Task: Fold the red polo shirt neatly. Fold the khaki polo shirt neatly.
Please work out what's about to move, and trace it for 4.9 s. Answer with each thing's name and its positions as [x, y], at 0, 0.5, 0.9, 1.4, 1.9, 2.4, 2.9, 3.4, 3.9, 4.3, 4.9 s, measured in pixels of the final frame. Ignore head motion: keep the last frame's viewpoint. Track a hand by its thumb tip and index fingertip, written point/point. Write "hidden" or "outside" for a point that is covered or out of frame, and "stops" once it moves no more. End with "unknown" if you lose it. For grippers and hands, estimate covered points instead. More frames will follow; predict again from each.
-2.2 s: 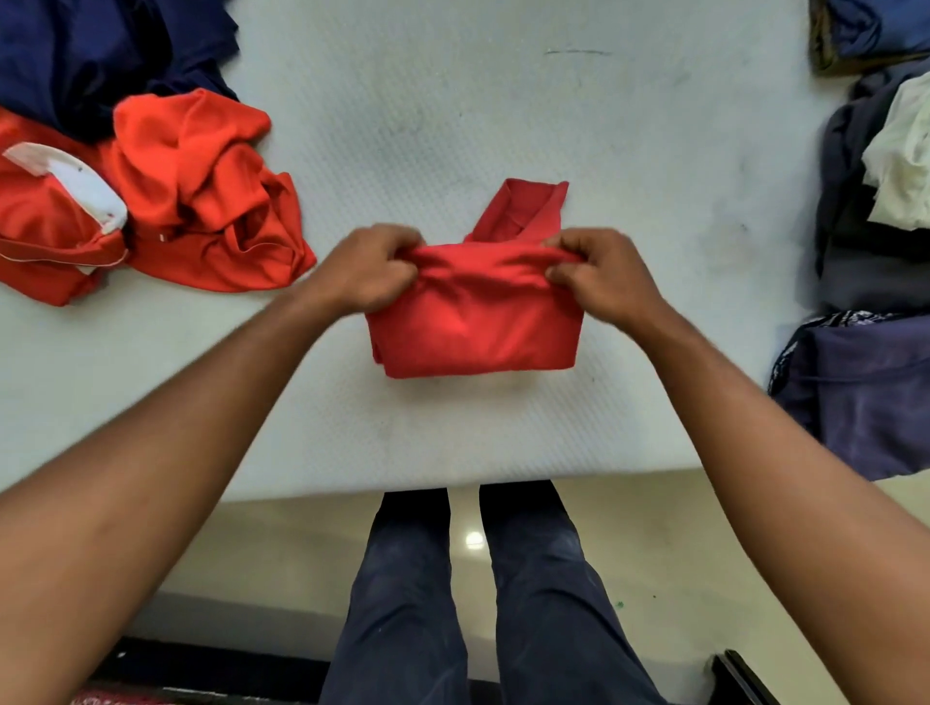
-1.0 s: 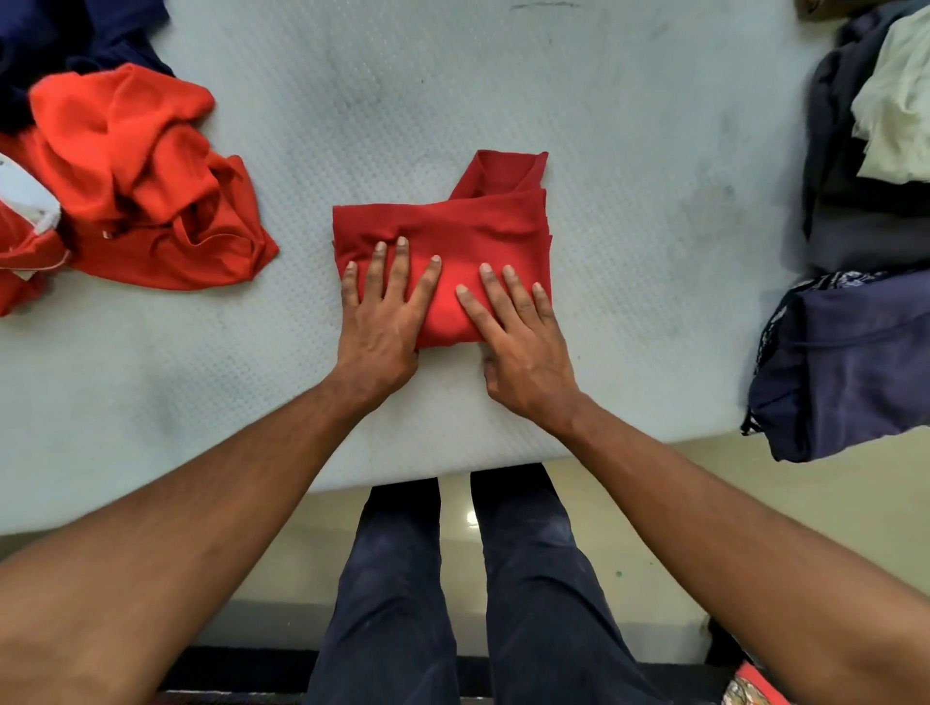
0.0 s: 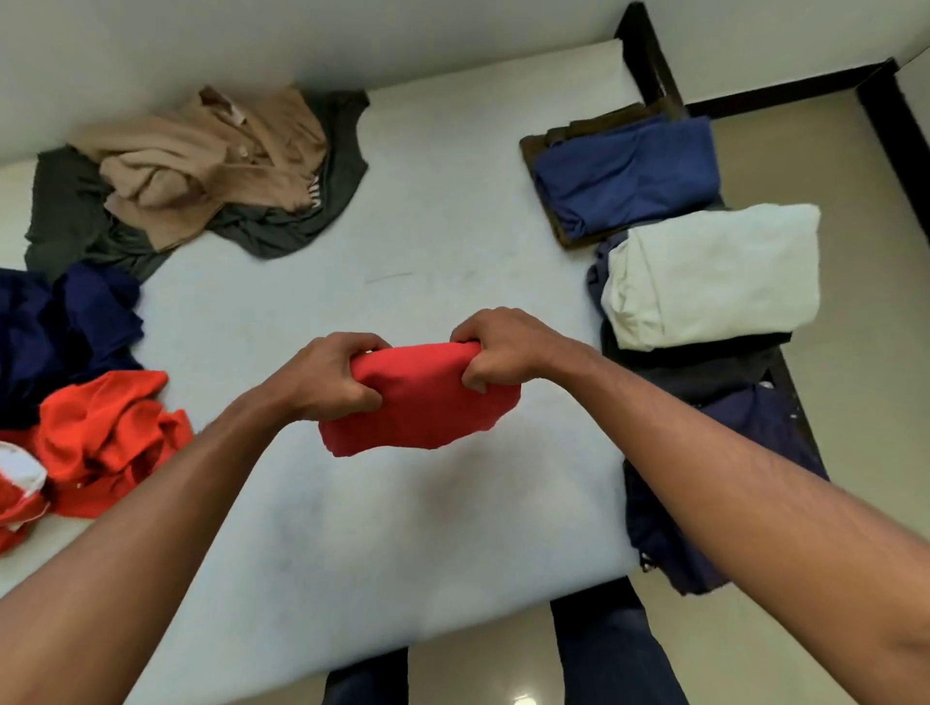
red polo shirt: [421, 395] [592, 181] [680, 37] [671, 179] [575, 368] [545, 484] [539, 481] [527, 484] stops
khaki polo shirt: [203, 160] [203, 160] [203, 160] [203, 160] [203, 160] [203, 160] [203, 160] [203, 160] [203, 160] [203, 160] [268, 180]
left hand: [371, 399]/[394, 368] [543, 163]/[545, 139] [634, 76]/[640, 33] [643, 214]/[622, 168] [533, 435]/[540, 389] [541, 549]/[526, 509] [543, 510]/[512, 447] [454, 468]/[441, 452] [288, 426]/[233, 365] [273, 384]/[212, 299] [273, 382]/[213, 296]
right hand: [481, 389]/[476, 371] [645, 159]/[641, 146] [737, 41]/[700, 25] [719, 180]/[677, 150] [637, 402]/[601, 379] [605, 538]/[582, 511] [542, 493]/[548, 447] [547, 435]/[537, 430] [366, 369]/[359, 360] [242, 220]/[248, 167] [248, 223]/[253, 219]

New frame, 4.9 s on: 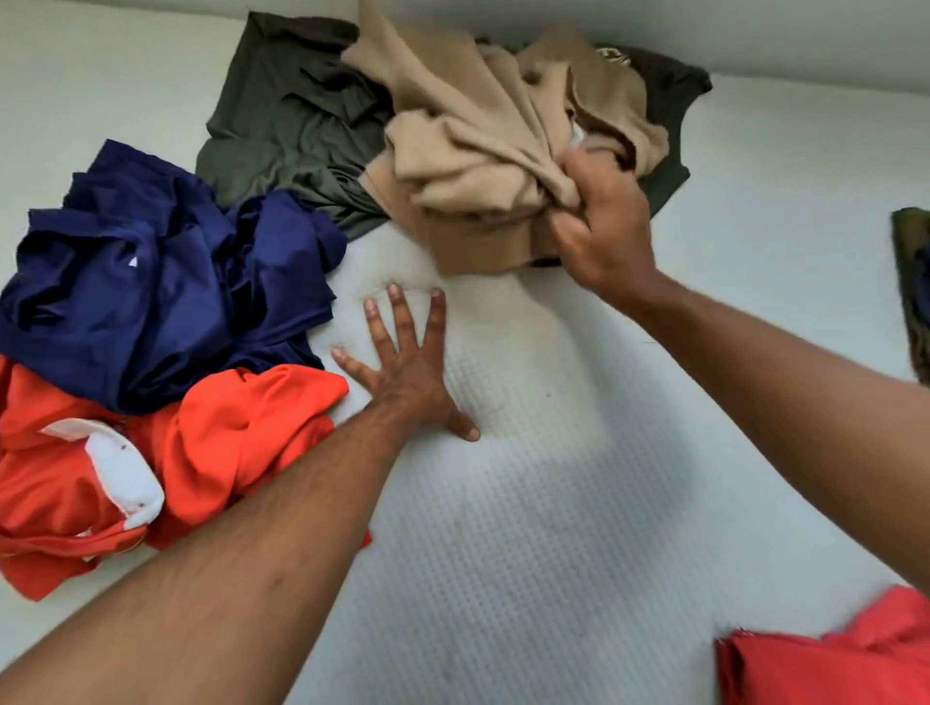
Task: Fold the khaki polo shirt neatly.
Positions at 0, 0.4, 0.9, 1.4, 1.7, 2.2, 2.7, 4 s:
khaki polo shirt: [501, 145] [597, 332] [585, 421] [576, 459] [562, 564] [595, 557] [600, 519] [549, 462]
left hand: [484, 440]/[433, 291] [484, 437]/[439, 306] [569, 491]/[576, 427] [588, 532]/[584, 529] outside/[655, 693] [685, 498]/[654, 430] [619, 459]/[619, 460] [543, 355]/[560, 338]
right hand: [572, 222]/[569, 216] [586, 474]/[588, 448] [661, 540]/[703, 552] [744, 444]/[738, 444] [756, 542]/[734, 527] [813, 583]/[823, 576] [841, 470]/[837, 442] [694, 439]/[695, 408]

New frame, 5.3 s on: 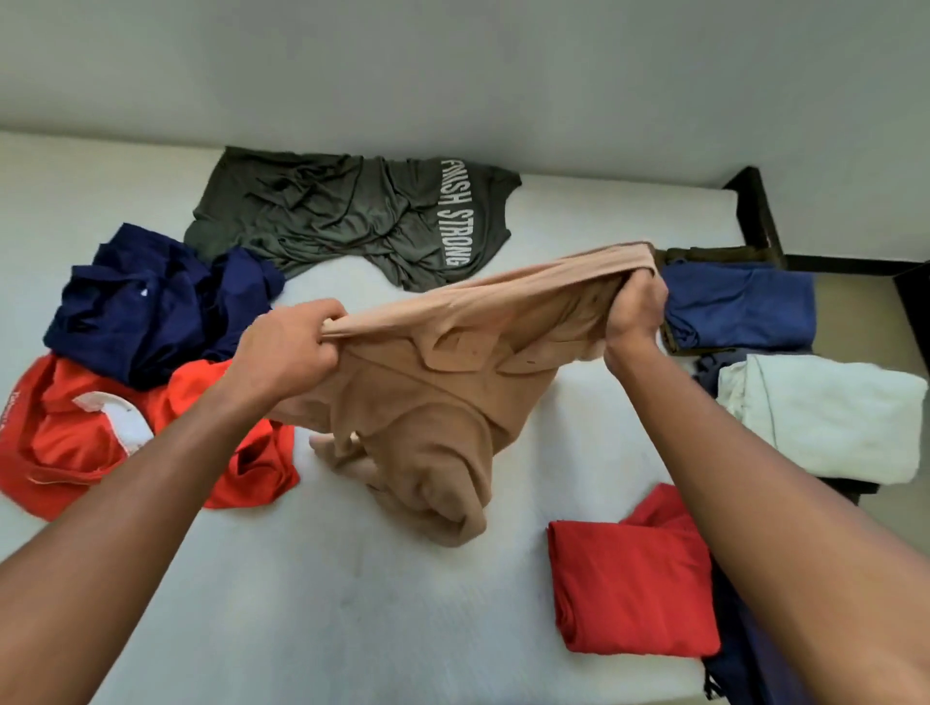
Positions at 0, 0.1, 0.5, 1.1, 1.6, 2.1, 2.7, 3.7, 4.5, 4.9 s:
khaki polo shirt: [443, 378] [441, 381] [406, 401] hidden outside [318, 366] [315, 366] [297, 414] [326, 419] [332, 440]
left hand: [331, 344]/[342, 335] [323, 334]/[338, 324] [219, 345]/[229, 353] unknown
right hand: [634, 276]/[609, 262] [642, 309]/[617, 297] [583, 352]/[557, 337] outside outside/[812, 170] [411, 360]/[431, 326] [457, 473]/[470, 478] [517, 450]/[530, 454] [463, 479]/[466, 474] [519, 483]/[515, 473]

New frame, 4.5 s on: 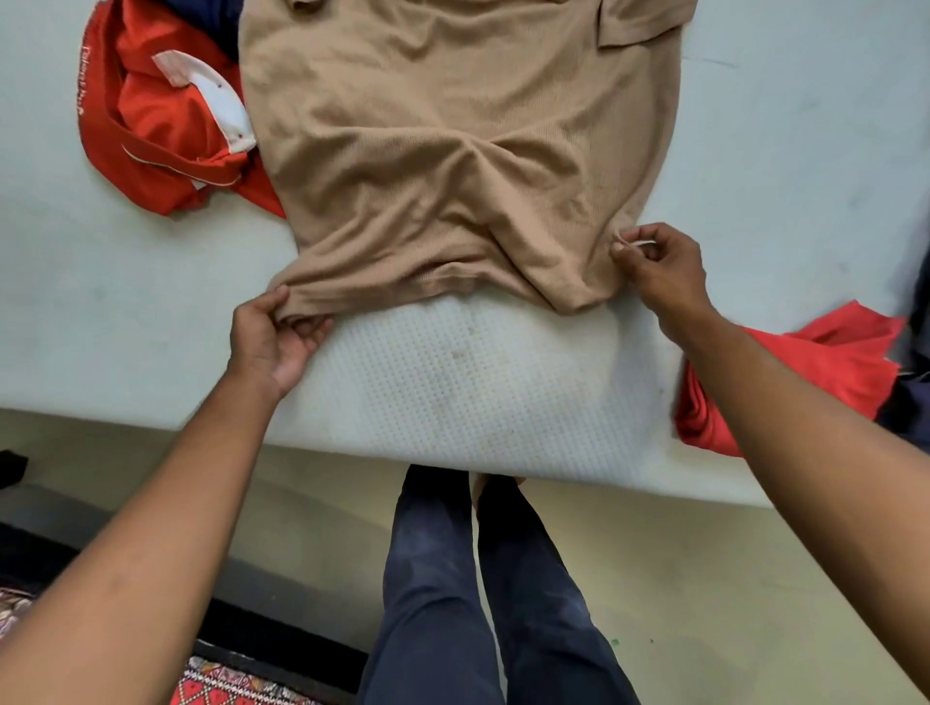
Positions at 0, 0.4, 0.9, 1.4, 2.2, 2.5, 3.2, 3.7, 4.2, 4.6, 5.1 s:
khaki polo shirt: [462, 131] [476, 149] [460, 218] [463, 196] [486, 216] [479, 224] [462, 188] [476, 211] [502, 173] [508, 179] [529, 157]
left hand: [297, 292]/[303, 278] [249, 314]/[251, 303] [280, 387]/[262, 368] [457, 372]/[473, 348] [384, 373]/[361, 359] [301, 354]/[273, 332] [341, 324]/[342, 278] [559, 112]/[571, 39] outside outside outside
right hand: [615, 245]/[620, 240] [704, 251]/[710, 233] [611, 359]/[659, 308] [646, 414]/[662, 377] [578, 396]/[589, 359] [457, 364]/[451, 319] [506, 267]/[497, 247] [593, 70]/[665, 20] [739, 46]/[741, 31] [661, 98]/[673, 77] outside

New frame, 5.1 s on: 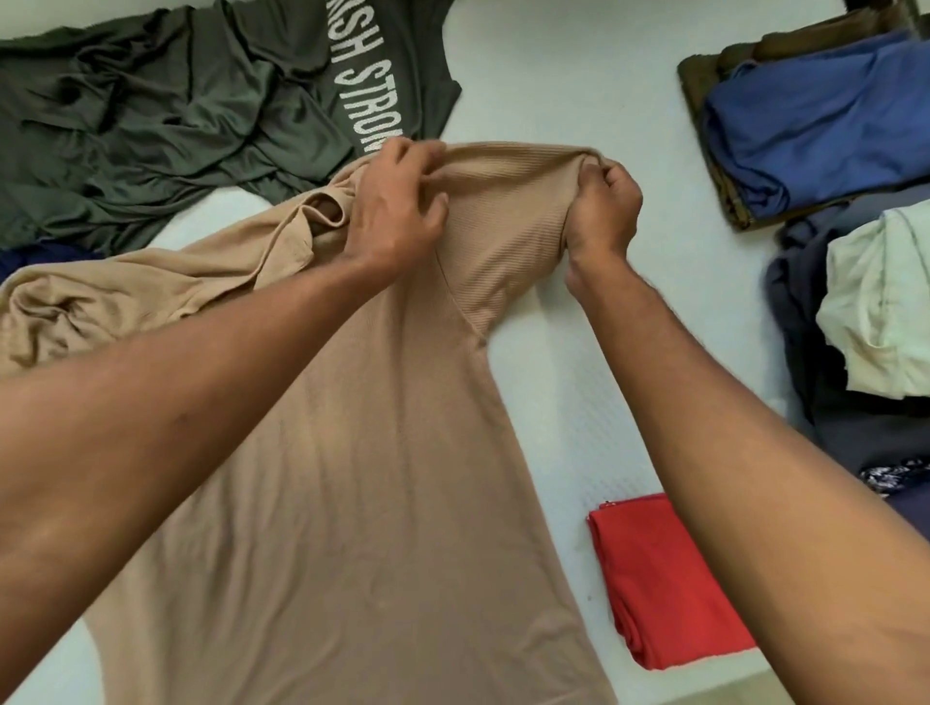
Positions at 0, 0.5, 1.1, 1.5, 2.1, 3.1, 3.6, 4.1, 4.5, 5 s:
khaki polo shirt: [334, 436] [339, 436] [343, 435] [316, 443] [305, 464] [269, 490] [229, 473] [172, 500] [235, 489] [228, 496]
left hand: [446, 196]/[439, 147] [485, 287]/[464, 193] [437, 212]/[433, 184] [362, 239]/[359, 234] [359, 265]/[348, 223] [7, 416]/outside outside outside [49, 386]/[38, 352] [42, 495]/[9, 470]
right hand: [585, 167]/[570, 182] [511, 211]/[535, 185] [505, 154]/[502, 112] [395, 277]/[376, 252] [436, 313]/[424, 303] [118, 321]/[115, 283] [26, 166]/[10, 174] outside [127, 281]/[95, 273] [86, 346]/[68, 343]

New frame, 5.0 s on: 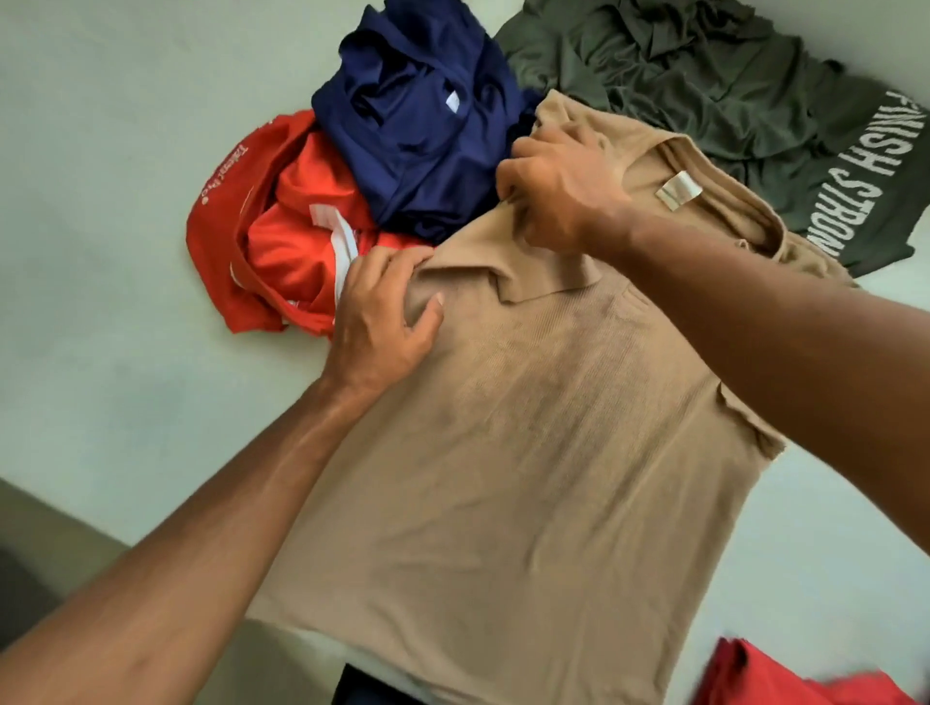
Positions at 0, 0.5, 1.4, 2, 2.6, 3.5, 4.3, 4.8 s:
khaki polo shirt: [538, 407] [513, 428] [643, 489] [664, 496] [646, 503] [642, 547] [616, 650] [677, 690]
left hand: [438, 295]/[424, 255] [350, 452]/[319, 442] outside/[605, 682] outside outside/[546, 647] [516, 640]/[506, 626] outside outside
right hand: [535, 212]/[513, 195] [515, 240]/[503, 220] [772, 297]/[748, 277] [817, 403]/[805, 350] [589, 678]/[613, 627] outside/[643, 695] outside outside

